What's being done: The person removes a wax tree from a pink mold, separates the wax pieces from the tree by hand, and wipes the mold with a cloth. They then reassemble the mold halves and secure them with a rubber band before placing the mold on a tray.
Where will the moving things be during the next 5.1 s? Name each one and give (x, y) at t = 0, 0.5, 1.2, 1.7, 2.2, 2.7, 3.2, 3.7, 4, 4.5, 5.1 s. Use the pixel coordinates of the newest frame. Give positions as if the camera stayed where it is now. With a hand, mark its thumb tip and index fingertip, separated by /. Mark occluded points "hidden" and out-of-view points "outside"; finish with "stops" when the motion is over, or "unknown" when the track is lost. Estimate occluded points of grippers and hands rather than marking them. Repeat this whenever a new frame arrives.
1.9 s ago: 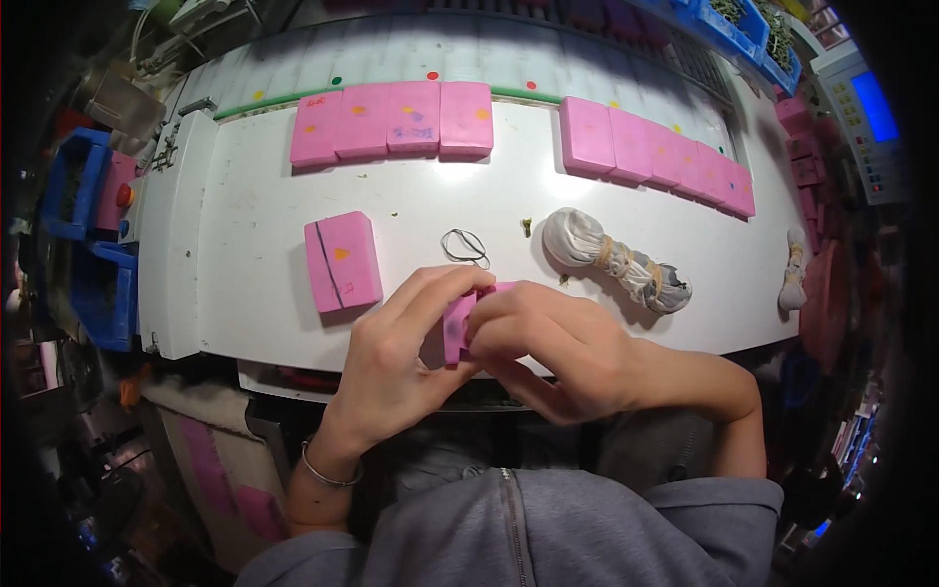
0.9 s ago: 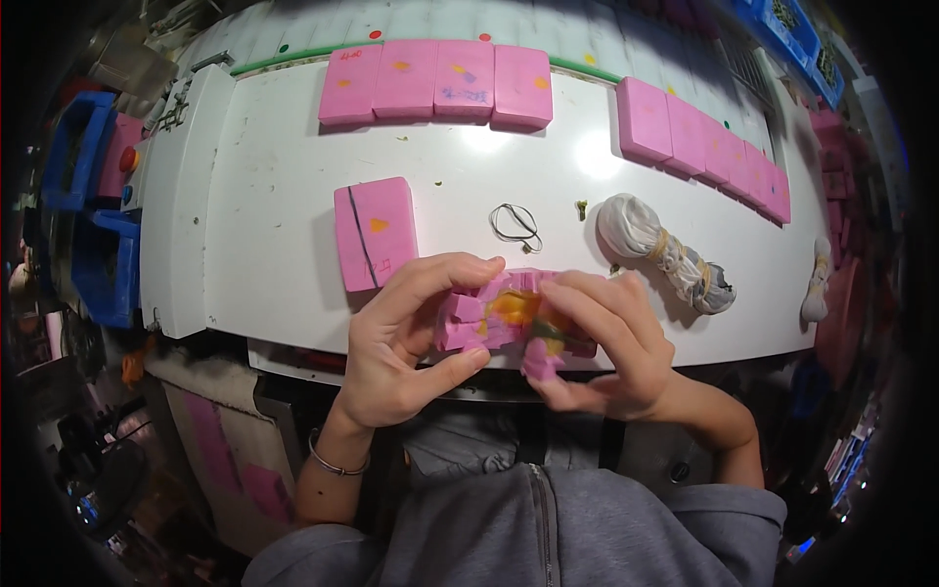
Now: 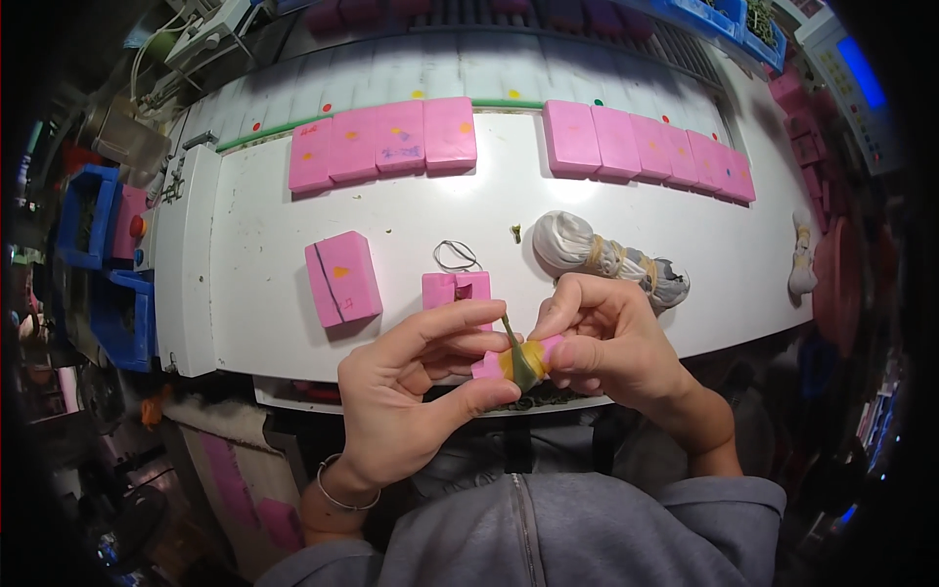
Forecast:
green wax ring: (521, 365) (553, 347) (614, 384) (615, 372) (598, 386) (563, 368) (565, 367) (562, 366) (559, 364) (598, 337) (598, 278)
large yellow-pink mold core: (502, 365) (537, 352) (597, 387) (591, 378) (505, 398) (493, 375) (500, 385) (501, 388) (496, 386) (551, 371) (515, 339)
small yellow-pink mold plug: (550, 349) (568, 313) (575, 305) stops
green wax sprue stem: (508, 327) (561, 355) (630, 389) (636, 376) (641, 399) (619, 382) (599, 368) (608, 372) (585, 339) hidden hidden
left hand: (509, 395)/(490, 301) (532, 372)/(532, 327) (574, 410)/(593, 367) (571, 396)/(577, 362) (561, 414)/(553, 331) (550, 384)/(548, 321) (565, 396)/(561, 327) (557, 387)/(562, 326) (569, 400)/(560, 329) (581, 363)/(579, 291) (588, 320)/(567, 288)
right hand: (542, 347)/(534, 339) (586, 326)/(572, 299) (588, 410)/(596, 367) (589, 402)/(597, 353) (573, 441)/(611, 338) (574, 396)/(598, 359) (601, 404)/(615, 348) (608, 344)/(628, 405) (601, 313)/(593, 373) (608, 361)/(617, 310) (620, 309)/(632, 255)

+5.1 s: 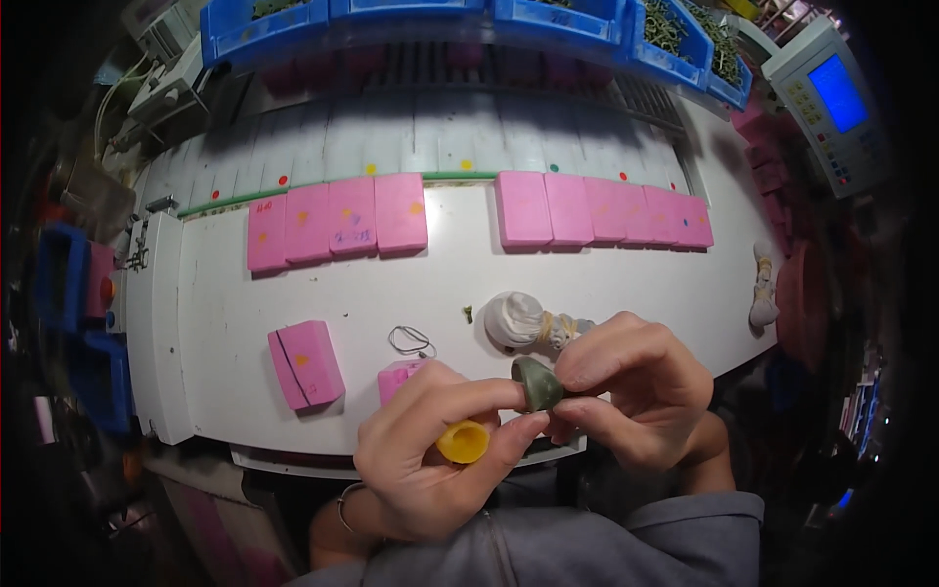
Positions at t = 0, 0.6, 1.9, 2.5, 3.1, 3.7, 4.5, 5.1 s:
pink split rubber mold: (399, 380) (399, 380) (399, 380) (399, 380) (399, 380) (417, 398) (448, 420) (446, 382)
green wax ring: (538, 384) (571, 261) hidden hidden hidden hidden hidden hidden
large yellow-pink mold core: (464, 440) (409, 403) (469, 466) (502, 442) (511, 410) (519, 309) hidden hidden
small yellow-pink mold plug: (525, 385) (525, 385) (526, 399) (531, 430) hidden hidden hidden hidden
left hand: (530, 419)/(510, 394) (462, 374)/(465, 365) (475, 479)/(458, 439) (506, 458)/(501, 412) (528, 424)/(513, 359) (414, 410)/(380, 360) (464, 410)/(406, 363) (450, 404)/(395, 344)
right hand: (559, 410)/(570, 367) (595, 277)/(594, 252) (530, 403)/(530, 382) (552, 431)/(548, 407) (528, 431)/(533, 372) (506, 344)/(506, 291) (461, 362)/(452, 340) (449, 359)/(453, 339)

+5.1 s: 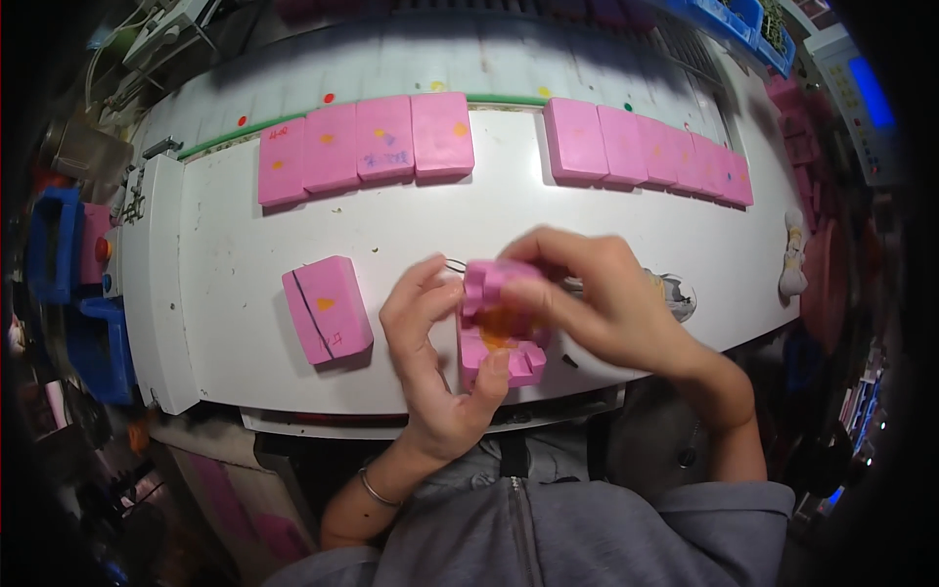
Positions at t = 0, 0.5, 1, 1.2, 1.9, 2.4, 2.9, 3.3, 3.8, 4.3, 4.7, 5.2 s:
pink split rubber mold: (499, 326) (502, 323) (500, 331) (498, 321) (498, 318) (508, 321) (485, 361) (473, 363) (457, 359) (463, 346) (451, 362) (455, 361)
tied white-grey cloth bundle: (657, 293) (657, 293) (579, 310) (571, 321) (580, 299) (660, 266) stops
large yellow-pink mold core: hidden (547, 321) (547, 321) (547, 321) (547, 321) (547, 321) (527, 300) (552, 383) (495, 375) hidden hidden hidden
left hand: (501, 351)/(440, 281) (514, 386)/(481, 253) (517, 378)/(473, 247) (513, 377)/(475, 252) (515, 365)/(473, 238) (519, 353)/(521, 273) (509, 385)/(463, 297) (484, 381)/(463, 314) (483, 410)/(453, 305) (507, 350)/(454, 282) (463, 376)/(440, 301) (474, 387)/(443, 317)
right hand: (505, 298)/(505, 277) (625, 258)/(606, 206) (550, 353)/(518, 313) (551, 368)/(513, 327) (562, 336)/(509, 298) (604, 314)/(597, 271) (512, 345)/(500, 286) (515, 419)/(545, 278) (492, 370)/(493, 260) (481, 358)/(480, 268) (498, 390)/(464, 307) (497, 352)/(469, 299)

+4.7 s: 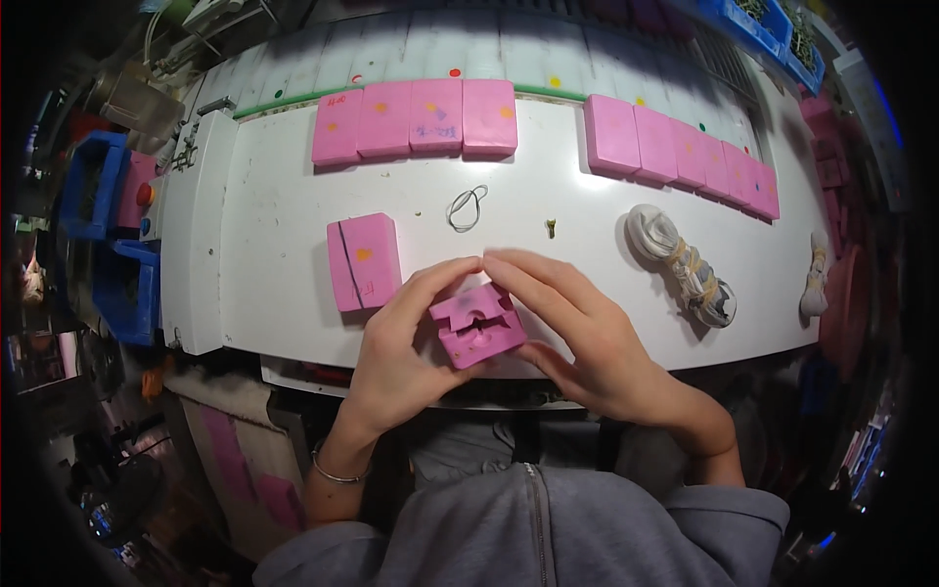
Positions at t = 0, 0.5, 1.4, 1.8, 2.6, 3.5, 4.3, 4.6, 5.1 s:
pink split rubber mold: (477, 324) (480, 324) (495, 323) (495, 323) (495, 323) (533, 331) (560, 288) (445, 270) hidden
black rubber band: (465, 208) (465, 208) (487, 223) (496, 235) (583, 281) (567, 331) hidden hidden hidden
left hand: (486, 345)/(472, 270) (496, 357)/(474, 282) (479, 224)/(469, 230) (481, 258)/(480, 253) (500, 336)/(478, 290) (527, 362)/(514, 297) (551, 305)/(551, 263) (452, 292)/(428, 254) (419, 303)/(403, 278)
right hand: (519, 360)/(496, 269) (522, 321)/(501, 266) (508, 235)/(503, 200) (504, 284)/(477, 197) (554, 322)/(581, 295) (548, 368)/(551, 298) (668, 308)/(663, 232) (795, 165)/(788, 159) (786, 65)/(786, 56)

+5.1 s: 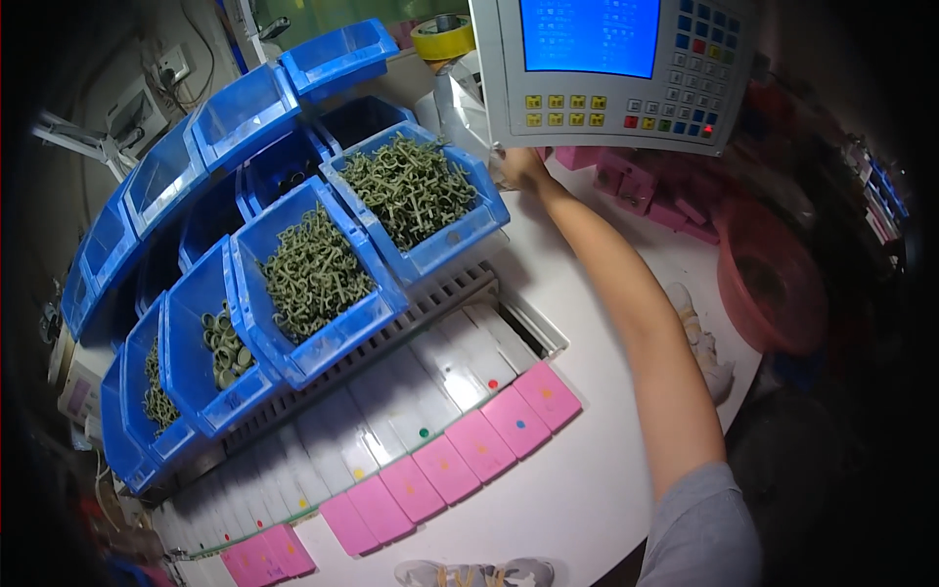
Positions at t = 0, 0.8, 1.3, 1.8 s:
right hand: (499, 154)/(492, 142) (482, 155)/(487, 145) (505, 140)/(514, 128) (524, 131)/(522, 127)

